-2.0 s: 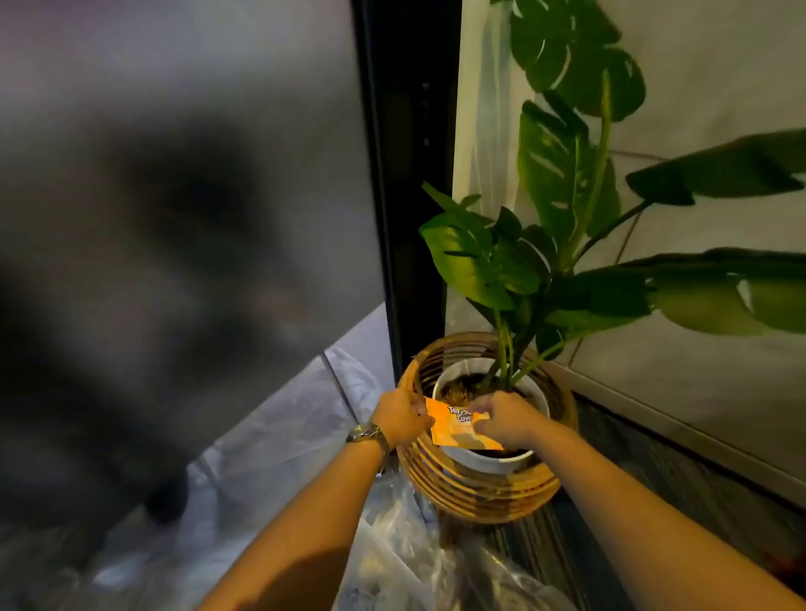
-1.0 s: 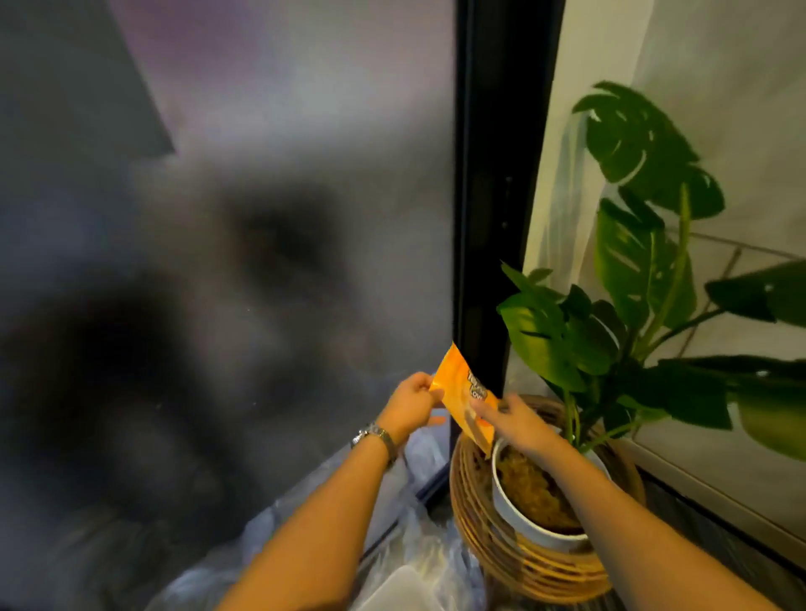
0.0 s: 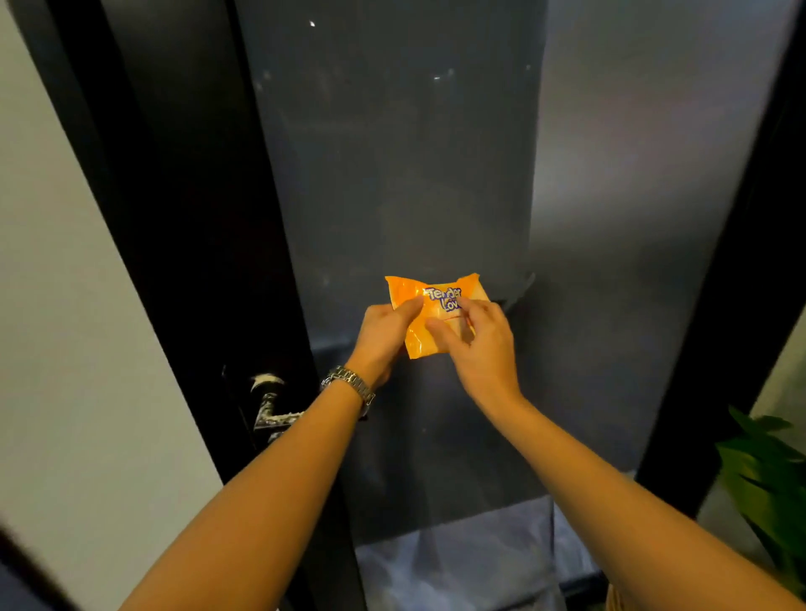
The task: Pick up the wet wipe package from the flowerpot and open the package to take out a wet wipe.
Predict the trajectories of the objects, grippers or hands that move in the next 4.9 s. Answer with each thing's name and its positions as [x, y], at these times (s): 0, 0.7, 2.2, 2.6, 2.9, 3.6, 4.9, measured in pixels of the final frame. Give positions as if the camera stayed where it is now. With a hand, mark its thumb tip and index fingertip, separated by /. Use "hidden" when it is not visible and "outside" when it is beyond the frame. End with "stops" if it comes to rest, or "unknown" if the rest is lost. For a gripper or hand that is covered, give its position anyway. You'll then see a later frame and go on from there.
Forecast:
orange wet wipe package: [440, 314] [419, 311] [416, 319] [433, 324] [435, 334] [453, 341] [454, 347]
left hand: [421, 302]/[428, 309] [404, 305]/[408, 311] [391, 319]/[390, 323] [427, 316]/[420, 320] [424, 329]/[417, 327] [440, 327]/[438, 332] [445, 336]/[444, 337]
right hand: [433, 317]/[453, 298] [453, 285]/[449, 301] [440, 297]/[439, 319] [452, 291]/[454, 302] [454, 293]/[446, 302] [475, 296]/[446, 308] [455, 315]/[444, 309]

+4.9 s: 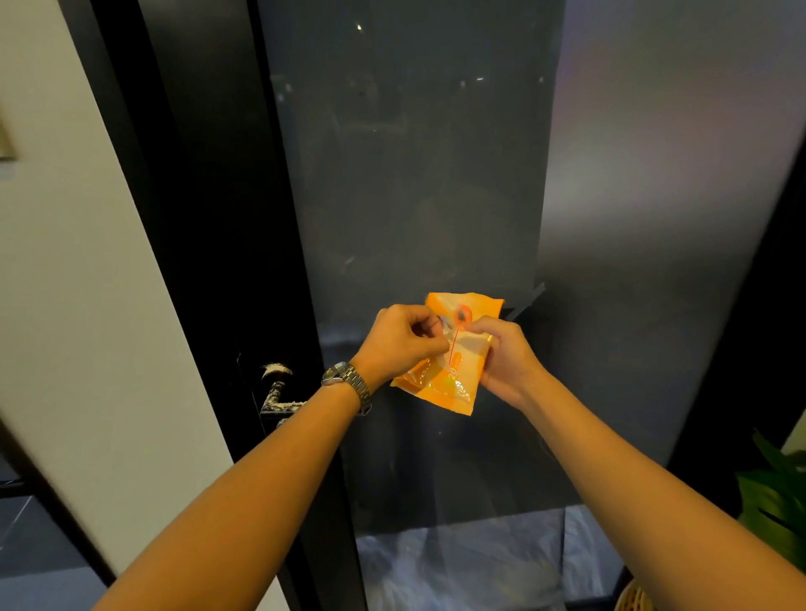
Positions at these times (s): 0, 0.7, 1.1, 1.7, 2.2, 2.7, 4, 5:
orange wet wipe package: [451, 352] [457, 337] [456, 335] [459, 343] [463, 339] [455, 344] [458, 340] [471, 382]
white wet wipe: hidden hidden hidden hidden hidden hidden [429, 348] [398, 329]
left hand: [443, 341]/[441, 341] [443, 323]/[440, 331] [432, 319]/[437, 322] [433, 321]/[439, 328] [433, 323]/[439, 326] [440, 326]/[436, 341] [429, 324]/[428, 333] [397, 296]/[413, 298]
right hand: [453, 321]/[445, 314] [452, 311]/[458, 306] [450, 312]/[457, 302] [445, 322]/[459, 312] [445, 319]/[469, 315] [442, 328]/[461, 328] [430, 328]/[441, 315] [469, 375]/[473, 367]

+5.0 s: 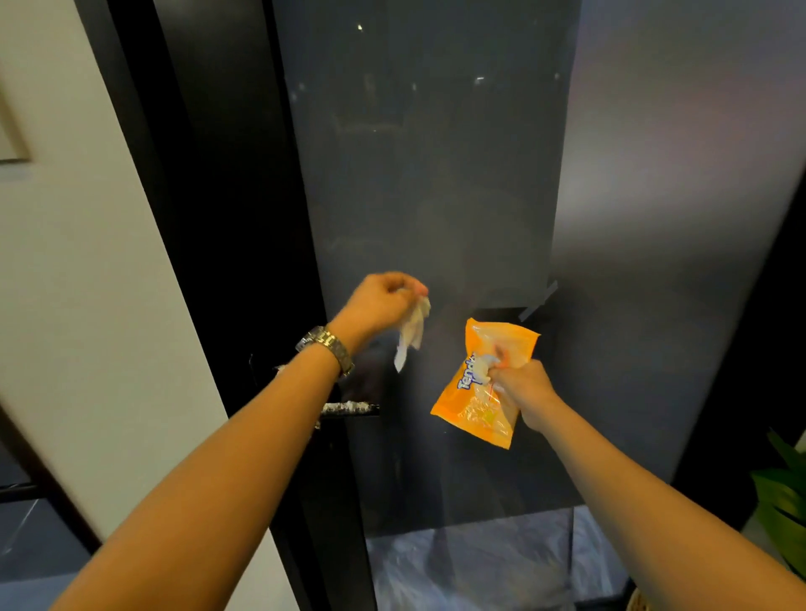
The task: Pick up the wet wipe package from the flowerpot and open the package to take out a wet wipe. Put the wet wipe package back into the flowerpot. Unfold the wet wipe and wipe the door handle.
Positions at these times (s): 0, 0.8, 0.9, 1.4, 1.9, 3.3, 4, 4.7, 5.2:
orange wet wipe package: [485, 382] [515, 390] [522, 396] [586, 443] [666, 491] outside outside hidden hidden
white wet wipe: [412, 329] [473, 420] [481, 426] [509, 470] [586, 515] outside [561, 397] [380, 387] [381, 422]
left hand: [411, 296]/[427, 297] [500, 372]/[480, 386] [504, 373]/[485, 376] [574, 449]/[582, 431] [649, 485]/[602, 475] outside [551, 361]/[548, 355] [393, 353]/[388, 350] [379, 386]/[376, 387]
right hand: [483, 375]/[486, 366] [514, 345]/[499, 355] [510, 362]/[507, 365] [601, 406]/[587, 414] [635, 491]/[638, 485] outside [589, 381]/[575, 381] [398, 352]/[394, 353] [380, 367]/[372, 365]

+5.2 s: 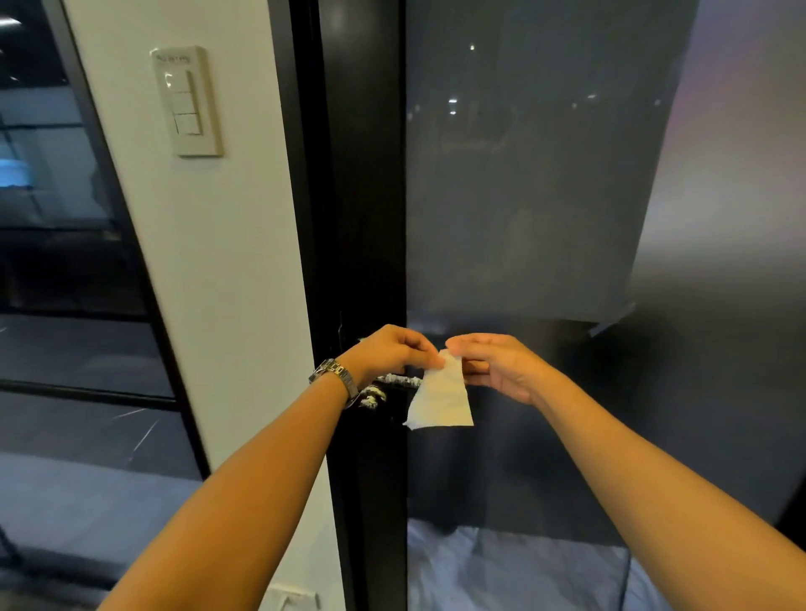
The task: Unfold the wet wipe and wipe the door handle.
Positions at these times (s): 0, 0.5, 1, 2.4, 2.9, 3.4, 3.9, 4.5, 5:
white wet wipe: [441, 394] [420, 388] [389, 363] [368, 308] [346, 315] [362, 340] [365, 334] [369, 333] [365, 341]
left hand: [444, 363]/[441, 364] [426, 354]/[420, 351] [402, 336]/[390, 337] [364, 299]/[359, 294] [350, 310]/[351, 315] [360, 333]/[366, 337] [362, 326]/[360, 332] [360, 316]/[359, 314] [364, 320]/[357, 326]
right hand: [448, 348]/[440, 346] [422, 350]/[417, 357] [400, 336]/[398, 338] [399, 329]/[407, 318] [394, 310]/[369, 288] [400, 304]/[372, 260] [395, 306]/[373, 260] [387, 307]/[374, 262] [384, 308]/[373, 262]

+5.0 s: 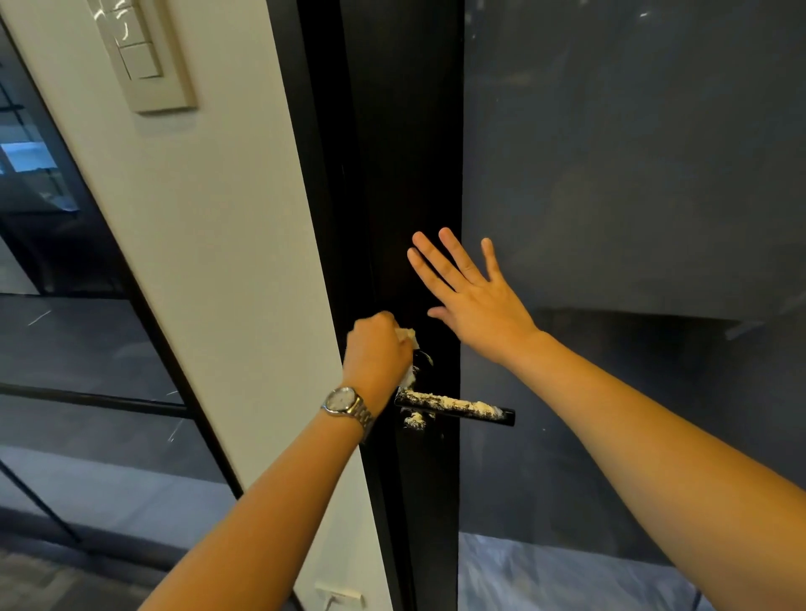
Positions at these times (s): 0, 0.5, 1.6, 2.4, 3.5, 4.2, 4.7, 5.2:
white wet wipe: [408, 352] [402, 365] [419, 354] [410, 355] [400, 366] [409, 370] [411, 375] [394, 388]
left hand: [406, 324]/[397, 330] [389, 360]/[391, 375] [413, 352]/[419, 333] [415, 343]/[415, 346] [391, 347]/[402, 345] [400, 358]/[421, 355] [402, 362]/[414, 361] [409, 351]/[407, 337]

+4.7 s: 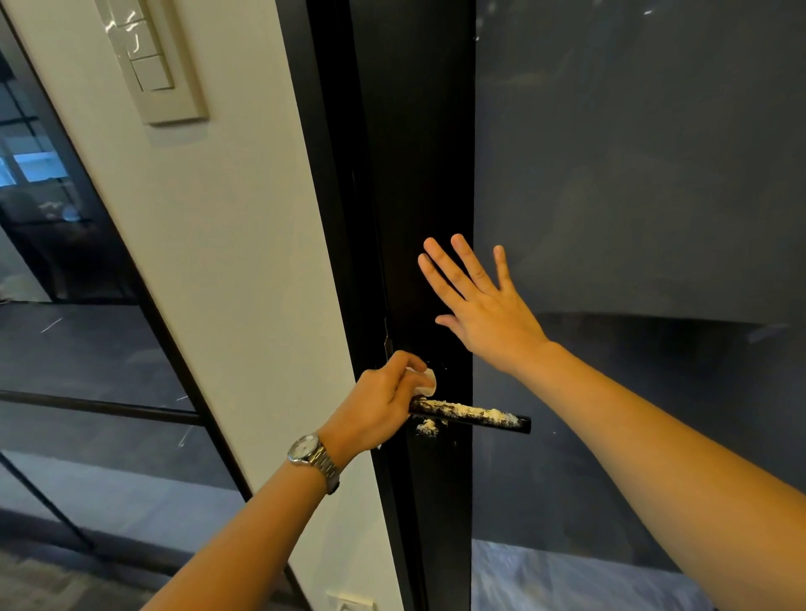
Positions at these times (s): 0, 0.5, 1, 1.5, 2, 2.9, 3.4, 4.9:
white wet wipe: [424, 382] [406, 395] [403, 402] [409, 410] [444, 384] [414, 375] [434, 427] hidden
left hand: [415, 369]/[427, 367] [421, 357]/[419, 343] [428, 363]/[429, 359] [414, 356]/[414, 349] [446, 375]/[461, 375] [417, 356]/[416, 350] [407, 386]/[410, 378] [442, 364]/[456, 357]

